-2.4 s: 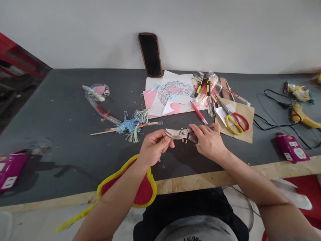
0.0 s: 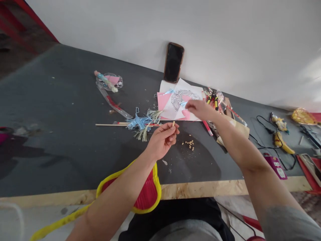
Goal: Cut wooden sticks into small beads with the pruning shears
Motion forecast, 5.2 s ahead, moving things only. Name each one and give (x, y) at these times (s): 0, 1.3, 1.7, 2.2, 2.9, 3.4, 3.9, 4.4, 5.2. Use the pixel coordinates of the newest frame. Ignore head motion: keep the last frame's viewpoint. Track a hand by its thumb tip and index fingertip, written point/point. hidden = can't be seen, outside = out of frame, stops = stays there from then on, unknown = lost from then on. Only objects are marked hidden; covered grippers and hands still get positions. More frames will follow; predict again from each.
short wooden stick: (173, 125) (183, 131) (186, 134) (189, 139) (194, 133) (185, 138) (182, 134) (181, 134) (181, 131)
clear plastic wrappers: (213, 100) (213, 100) (213, 100) (213, 100) (213, 100) (213, 100) (213, 100) (213, 99) (222, 100)
left hand: (177, 128)/(177, 128) (189, 137)/(182, 134) (192, 137)/(185, 136) (190, 136)/(184, 137) (185, 132)/(190, 127) (190, 141)/(186, 143) (186, 135)/(183, 135) (186, 136)/(184, 134) (185, 135)/(183, 132)
right hand: (188, 109)/(187, 109) (182, 140)/(182, 137) (194, 134)/(190, 132) (194, 130)/(193, 134) (199, 131)/(194, 134) (194, 129)/(190, 119) (208, 116)/(204, 113) (201, 107)/(201, 96) (231, 134)/(227, 127)

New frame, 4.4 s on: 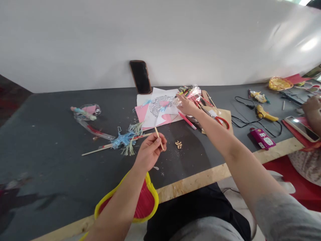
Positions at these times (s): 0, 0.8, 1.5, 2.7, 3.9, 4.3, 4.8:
red-handled pruning shears: (204, 124) (204, 124) (218, 114) (179, 138) stops
left hand: (163, 139)/(163, 137) (162, 138)/(162, 136) (165, 139)/(164, 137) (164, 139)/(163, 138) (167, 143)/(165, 145) (166, 143)/(165, 146) (166, 143)/(165, 149)
right hand: (179, 106)/(177, 97) (212, 122)/(207, 117) (215, 116)/(216, 120) (193, 144)/(184, 140) (188, 146)/(183, 132) (188, 142)/(182, 133) (190, 145)/(181, 131)

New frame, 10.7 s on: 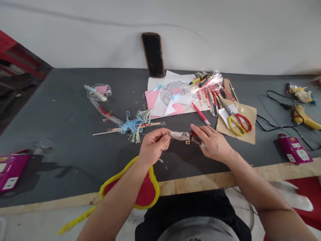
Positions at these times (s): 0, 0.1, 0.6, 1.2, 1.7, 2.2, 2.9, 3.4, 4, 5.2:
red-handled pruning shears: (188, 136) (189, 135) (192, 131) (188, 133) (188, 134) (188, 136) (188, 137) (189, 138) (188, 134) (187, 135)
left hand: (170, 135)/(172, 135) (172, 135)/(172, 134) (170, 132)/(170, 133) (176, 137)/(173, 138) (175, 138)/(173, 140) (176, 140)/(176, 140) (176, 143)/(175, 142) (177, 144)/(176, 143) (176, 139)/(175, 141) (174, 141)/(174, 141)
right hand: (202, 142)/(191, 127) (200, 141)/(194, 133) (202, 140)/(193, 134) (199, 140)/(192, 135) (196, 141)/(193, 127) (197, 142)/(194, 132) (199, 144)/(190, 125) (197, 143)/(192, 129) (198, 140)/(193, 124) (200, 144)/(191, 138)

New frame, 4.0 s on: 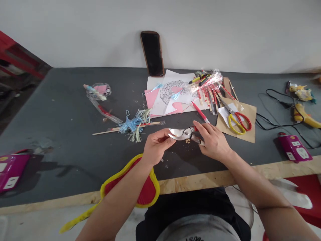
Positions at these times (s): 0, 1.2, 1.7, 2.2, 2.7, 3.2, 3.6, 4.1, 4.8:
right hand: (198, 138)/(193, 123) (200, 143)/(192, 136) (201, 141)/(193, 135) (199, 140)/(193, 125) (201, 142)/(190, 127) (200, 140)/(189, 125) (202, 140)/(191, 123) (200, 140)/(192, 131) (200, 139)/(194, 132)

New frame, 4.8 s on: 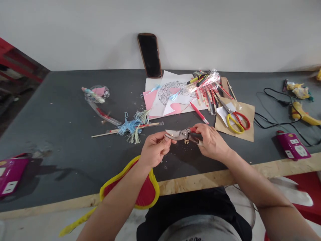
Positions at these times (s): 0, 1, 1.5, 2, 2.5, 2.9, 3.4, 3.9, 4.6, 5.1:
red-handled pruning shears: (187, 134) (187, 134) (187, 135) (187, 137) (195, 127) (192, 127) (187, 130) stops
left hand: (172, 138)/(175, 143) (171, 136)/(172, 142) (173, 136)/(175, 142) (171, 136)/(174, 142) (169, 131)/(171, 134) (171, 131)/(172, 133) (173, 135)/(176, 138) (173, 136)/(174, 141) (173, 138)/(174, 144) (176, 137)/(177, 140)
right hand: (198, 139)/(192, 132) (198, 139)/(190, 123) (199, 140)/(191, 129) (199, 143)/(190, 134) (200, 134)/(198, 129) (198, 136)/(193, 130) (194, 139)/(191, 133) (198, 140)/(192, 136) (196, 139)/(190, 124) (198, 137)/(191, 124)

